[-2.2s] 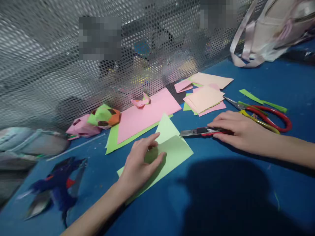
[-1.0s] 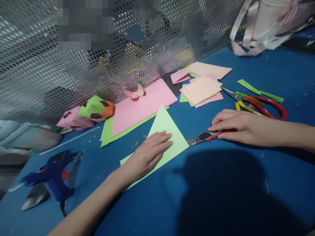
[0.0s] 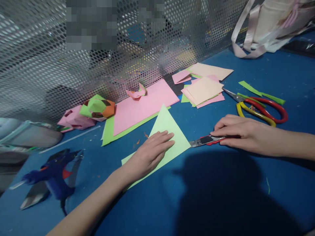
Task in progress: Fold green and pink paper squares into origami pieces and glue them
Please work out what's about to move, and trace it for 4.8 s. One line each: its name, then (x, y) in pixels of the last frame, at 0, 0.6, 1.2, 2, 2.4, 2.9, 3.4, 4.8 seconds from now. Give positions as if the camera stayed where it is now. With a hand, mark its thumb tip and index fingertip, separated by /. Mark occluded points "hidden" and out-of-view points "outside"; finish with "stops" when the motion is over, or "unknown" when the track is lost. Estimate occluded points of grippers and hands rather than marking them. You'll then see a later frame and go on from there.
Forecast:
red and black utility knife: (215, 139) (216, 142) (215, 144) (215, 143) (216, 147) (214, 147) (214, 146) (214, 155)
left hand: (163, 151)/(175, 143) (164, 152)/(175, 143) (164, 152)/(175, 143) (170, 160)/(180, 151) (171, 161)/(182, 152) (169, 165)/(180, 157) unknown
right hand: (222, 141)/(211, 140) (223, 145)/(211, 141) (221, 147)/(210, 142) (220, 147)/(209, 143) (224, 151)/(211, 146) (223, 151)/(209, 145) (223, 151)/(209, 145) (224, 160)/(209, 153)

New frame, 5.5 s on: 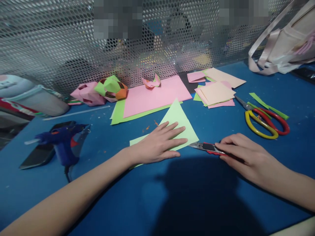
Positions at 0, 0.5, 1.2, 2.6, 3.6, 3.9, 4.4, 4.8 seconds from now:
red and black utility knife: (217, 150) (212, 152) (210, 156) (200, 161) (198, 163) (197, 164) (192, 165) (188, 168)
left hand: (178, 155)/(187, 141) (178, 156)/(187, 141) (173, 146)/(180, 144) (171, 148)/(179, 143) (161, 154)/(173, 144) stops
right hand: (226, 156)/(214, 148) (221, 158)/(210, 150) (221, 164)/(209, 154) (210, 169)/(197, 158) (208, 172)/(195, 160) (207, 172)/(193, 162) (203, 174)/(189, 164) (197, 175)/(184, 165)

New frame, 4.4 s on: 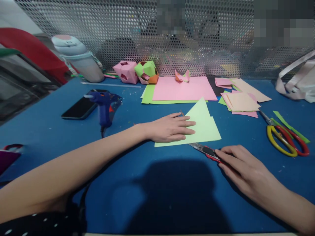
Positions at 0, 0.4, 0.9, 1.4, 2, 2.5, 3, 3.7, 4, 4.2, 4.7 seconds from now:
red and black utility knife: (215, 155) (211, 156) (210, 156) (207, 158) (200, 159) (199, 159) (197, 161) (191, 161) (189, 161) (190, 162) (186, 162)
right hand: (224, 165)/(213, 153) (219, 165)/(209, 152) (218, 167)/(208, 155) (214, 168)/(204, 154) (207, 170)/(196, 156) (208, 173)/(197, 158) (203, 174)/(192, 158) (197, 175)/(186, 160) (195, 175)/(185, 159) (194, 175)/(184, 159) (191, 175)/(182, 159)

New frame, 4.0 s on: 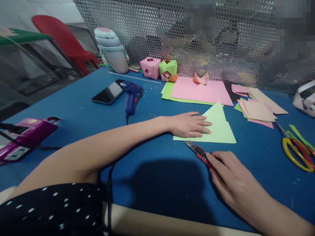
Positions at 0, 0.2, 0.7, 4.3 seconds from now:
red and black utility knife: (205, 158) (206, 159) (202, 159) (221, 162)
right hand: (212, 171)/(204, 155) (212, 171)/(202, 155) (209, 171)/(200, 155) (232, 130)/(226, 118)

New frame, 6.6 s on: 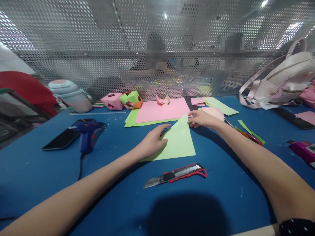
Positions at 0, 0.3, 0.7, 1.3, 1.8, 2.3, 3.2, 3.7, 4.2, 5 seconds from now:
light green paper square: (176, 142) (176, 141) (174, 145) (183, 132) (182, 137) (169, 127) (178, 133) (175, 136) (176, 139) (173, 138)
left hand: (166, 139)/(171, 126) (166, 138)/(171, 128) (165, 133)/(168, 127) (179, 152)/(176, 125) (171, 145)/(174, 124) (155, 121)/(160, 121) (158, 130)/(159, 127) (154, 129)/(153, 129) (153, 134)/(155, 137) (156, 157)/(159, 155)
right hand: (188, 122)/(187, 117) (188, 119)/(186, 116) (182, 123)/(185, 125) (187, 118)/(190, 118) (178, 122)/(193, 99) (184, 121)/(191, 110) (193, 124)/(192, 122) (191, 129)/(191, 128) (197, 143)/(187, 135) (195, 140)/(189, 139)

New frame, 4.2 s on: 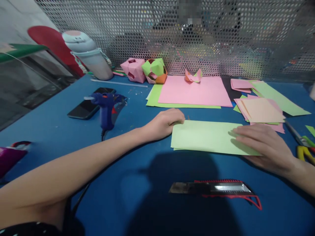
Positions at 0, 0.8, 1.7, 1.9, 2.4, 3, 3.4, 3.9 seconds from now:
light green paper square: (213, 138) (208, 134) (202, 124) (203, 124) (202, 123) (203, 122) (201, 119) (205, 119)
left hand: (181, 123)/(183, 128) (184, 154)/(188, 152) (176, 138)/(180, 135) (177, 139)/(179, 136) (175, 138)/(179, 137) (173, 135)/(177, 136) (173, 135)/(177, 135) (169, 123)/(169, 128)
right hand: (241, 148)/(235, 138) (239, 143)/(230, 140) (230, 136)/(224, 132) (233, 135)/(225, 129) (238, 129)/(229, 128) (240, 130)/(235, 125) (240, 128)/(231, 125) (250, 125)/(243, 123)

